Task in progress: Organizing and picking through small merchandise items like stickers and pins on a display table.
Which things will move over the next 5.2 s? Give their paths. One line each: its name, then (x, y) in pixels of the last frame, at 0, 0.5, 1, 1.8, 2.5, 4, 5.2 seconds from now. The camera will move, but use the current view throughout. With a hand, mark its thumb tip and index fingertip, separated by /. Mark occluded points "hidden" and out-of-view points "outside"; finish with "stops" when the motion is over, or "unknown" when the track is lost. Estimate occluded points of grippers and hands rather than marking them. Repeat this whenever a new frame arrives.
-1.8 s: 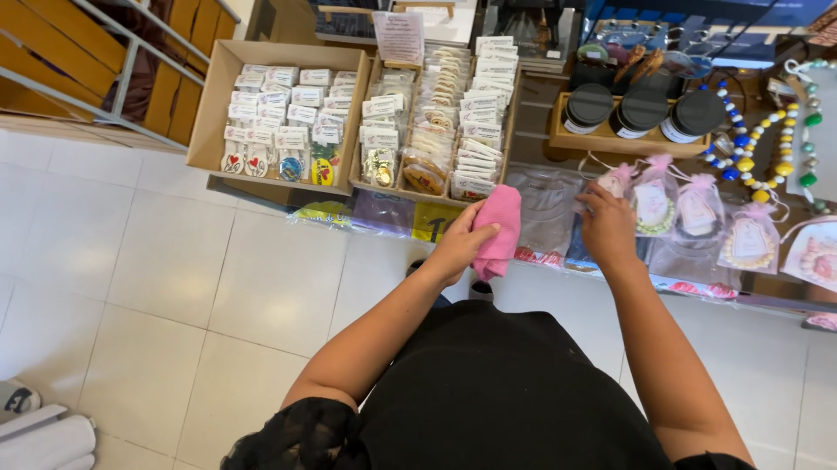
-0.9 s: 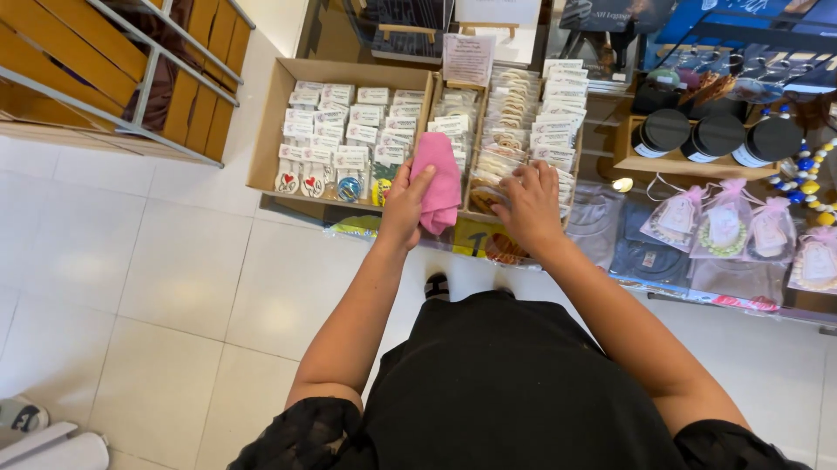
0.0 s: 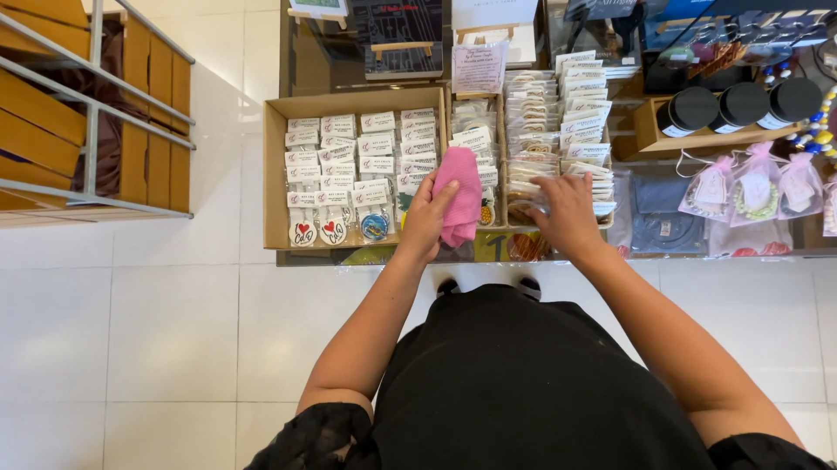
pink cloth: (459, 195) (473, 191) (470, 197) (459, 195) (454, 197) (460, 201) (472, 210)
bunch of bagged orange-yellow souvenirs: (522, 209) (516, 205) (520, 206) (530, 188) (544, 171) (492, 201) (492, 201)
left hand: (454, 182)/(453, 167) (465, 179)/(461, 165) (464, 188)/(454, 172) (452, 187)/(444, 171) (445, 187)/(438, 173) (454, 190)/(448, 176) (469, 201)/(460, 185)
right hand: (531, 212)/(534, 180) (523, 218)/(527, 197) (529, 205)/(535, 199) (548, 181)/(554, 179) (556, 158)/(539, 155) (538, 187)/(542, 160) (530, 205)/(529, 162)

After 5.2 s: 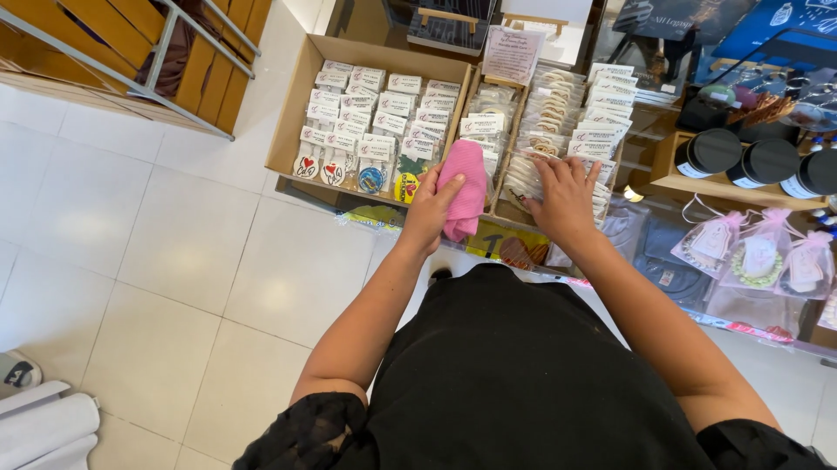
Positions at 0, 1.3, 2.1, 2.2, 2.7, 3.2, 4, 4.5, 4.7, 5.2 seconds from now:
pink cloth: (463, 188) (466, 177) (465, 174) (468, 175) (537, 183) (644, 241) (637, 240) (646, 232) (652, 231) (645, 237)
stack of bagged white souvenirs with red heart: (524, 181) (514, 168) (533, 139) (541, 138) (669, 180) (679, 218) (678, 216) (684, 214) (693, 210) (693, 205)
left hand: (460, 177)/(460, 161) (462, 163)/(465, 150) (463, 161)/(469, 149) (466, 161)/(472, 149) (533, 170)/(537, 155) (651, 240)/(645, 213) (643, 239)/(632, 210) (647, 233)/(641, 210) (655, 231)/(650, 211) (646, 234)/(642, 217)
right hand: (528, 204)/(538, 160) (527, 204)/(540, 170) (544, 180)/(580, 154) (547, 177)/(580, 157) (662, 207)/(663, 181) (650, 228)/(649, 216) (657, 226)/(663, 208) (675, 225)/(686, 206) (689, 224)/(703, 202) (707, 230)/(750, 194)

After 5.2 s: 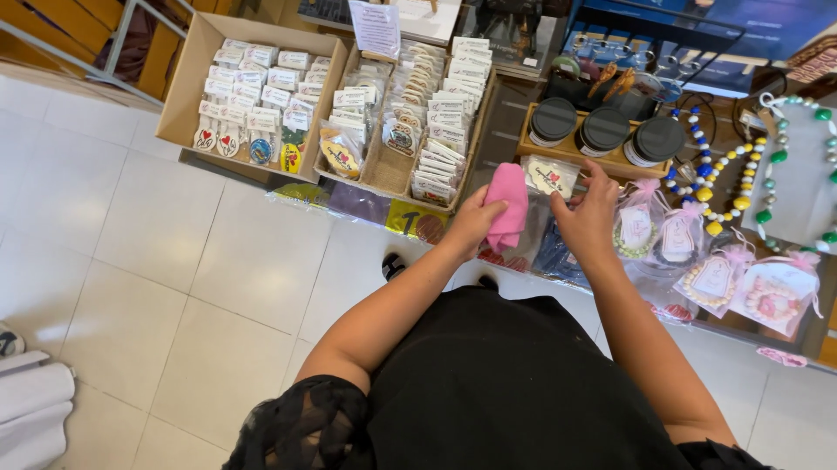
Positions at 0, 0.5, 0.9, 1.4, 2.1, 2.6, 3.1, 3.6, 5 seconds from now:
pink cloth: (507, 205) (423, 172) (358, 137) (328, 112) (318, 117) (324, 122) (344, 128) (472, 209) (510, 230)
stack of bagged souvenirs with dark emblem: (402, 132) (402, 132) (402, 132) (402, 132) (401, 125) (403, 110) (421, 121) (518, 218) (546, 226)
left hand: (504, 201)/(507, 186) (418, 170)/(418, 154) (351, 138)/(350, 116) (320, 113)/(326, 90) (308, 117)/(322, 96) (315, 121)/(329, 99) (335, 129)/(350, 105) (467, 210)/(478, 183) (511, 223)/(514, 212)
right hand: (555, 196)/(590, 160) (482, 196)/(486, 174) (418, 157)/(419, 139) (388, 132)/(397, 88) (401, 138)/(408, 102) (400, 132)/(408, 102) (404, 132)/(420, 107) (502, 230)/(532, 205) (554, 232)/(579, 212)

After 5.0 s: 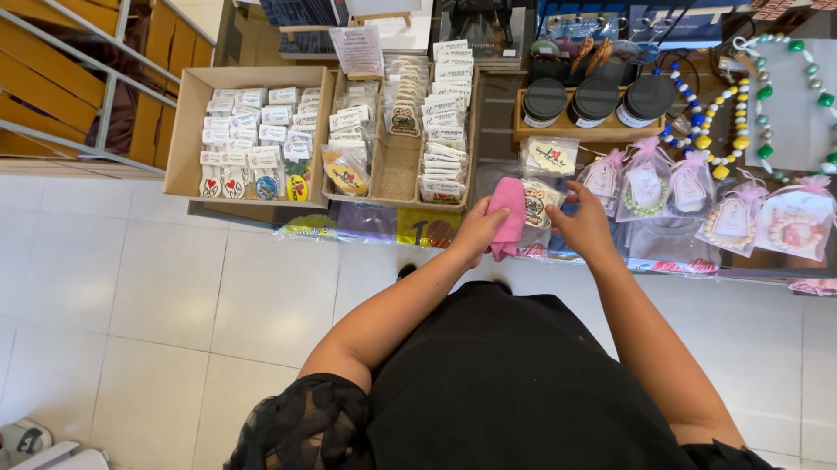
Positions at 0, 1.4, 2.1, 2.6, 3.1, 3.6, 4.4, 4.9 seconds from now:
pink cloth: (506, 215) (496, 226) (485, 237) (491, 233) (464, 227) (385, 179) (354, 136) (352, 134)
stack of bagged souvenirs with dark emblem: (539, 204) (530, 204) (524, 210) (529, 209) (523, 212) (556, 193) stops
left hand: (506, 208)/(506, 198) (493, 221)/(495, 211) (481, 232)/(480, 218) (490, 230)/(486, 216) (461, 225)/(458, 209) (382, 177)/(376, 162) (348, 135)/(352, 121) (348, 132)/(353, 113)
right hand: (548, 208)/(568, 184) (539, 221)/(544, 219) (521, 236)/(525, 236) (529, 228)/(535, 231) (525, 219)/(535, 228) (461, 192)/(466, 195) (398, 128)/(398, 83) (401, 117)/(403, 74)

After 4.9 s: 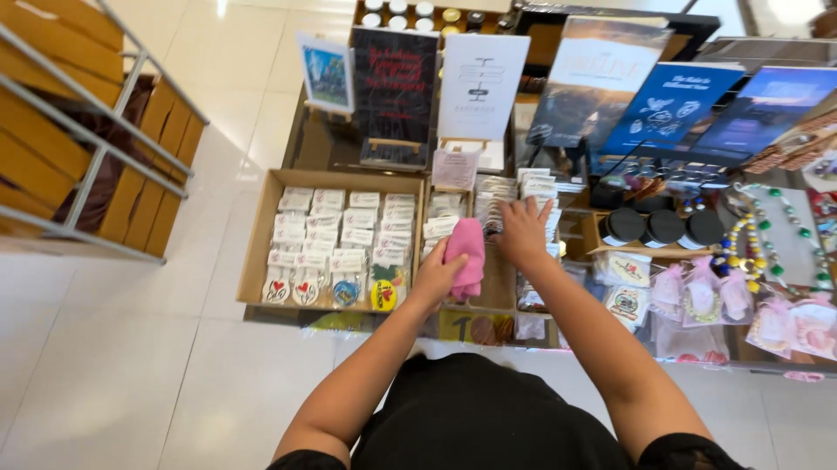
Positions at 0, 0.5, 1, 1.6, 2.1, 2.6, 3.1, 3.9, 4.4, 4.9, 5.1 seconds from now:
pink cloth: (466, 256) (477, 256) (468, 250) (462, 254) (502, 252) (569, 280) (584, 290) (546, 284) (506, 264) (485, 238) (483, 230)
stack of bagged souvenirs with dark emblem: (492, 218) (492, 218) (499, 225) (506, 216) (595, 231) (601, 301) (596, 292) (599, 278) stops
left hand: (466, 255)/(465, 236) (475, 255)/(476, 236) (464, 250)/(463, 232) (460, 251)/(457, 236) (500, 250)/(496, 234) (570, 280)/(563, 260) (587, 289)/(579, 270) (549, 282)/(538, 265) (507, 262)/(496, 245) (486, 236)/(482, 222) (484, 226)/(479, 211)
right hand: (493, 239)/(501, 202) (501, 242)/(509, 204) (504, 250)/(506, 220) (505, 239)/(516, 215) (584, 246)/(602, 229) (599, 304)/(593, 303) (598, 306)/(587, 299) (612, 313)/(612, 295) (574, 266)/(573, 241) (510, 222)/(522, 178) (508, 216)/(518, 171)

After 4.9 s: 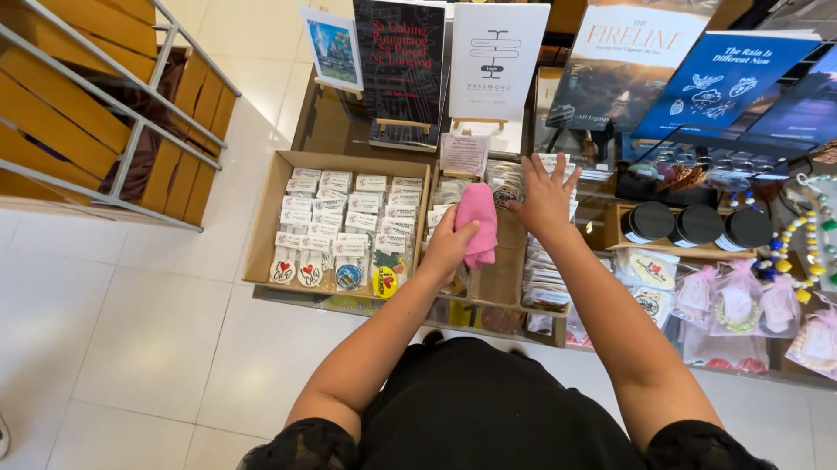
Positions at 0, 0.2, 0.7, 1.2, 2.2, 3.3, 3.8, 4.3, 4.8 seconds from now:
pink cloth: (477, 223) (476, 214) (487, 213) (482, 221) (462, 242) (584, 280) (571, 326) (574, 347) (582, 338)
stack of bagged souvenirs with dark emblem: (504, 187) (504, 187) (504, 187) (506, 183) (530, 165) (592, 350) (589, 332) (589, 322) (598, 313)
left hand: (477, 221)/(476, 205) (476, 210)/(475, 193) (485, 211)/(486, 194) (478, 218)/(479, 200) (459, 238)/(458, 221) (587, 277)/(582, 258) (572, 326)/(561, 303) (579, 348)/(568, 327) (583, 337)/(573, 319)
right hand: (510, 206)/(526, 157) (509, 198)/(523, 149) (512, 191)/(519, 161) (514, 203)/(519, 172) (516, 184)/(545, 154) (605, 349)/(587, 342) (603, 332)/(588, 330) (604, 328)/(589, 324) (621, 341)/(608, 316)

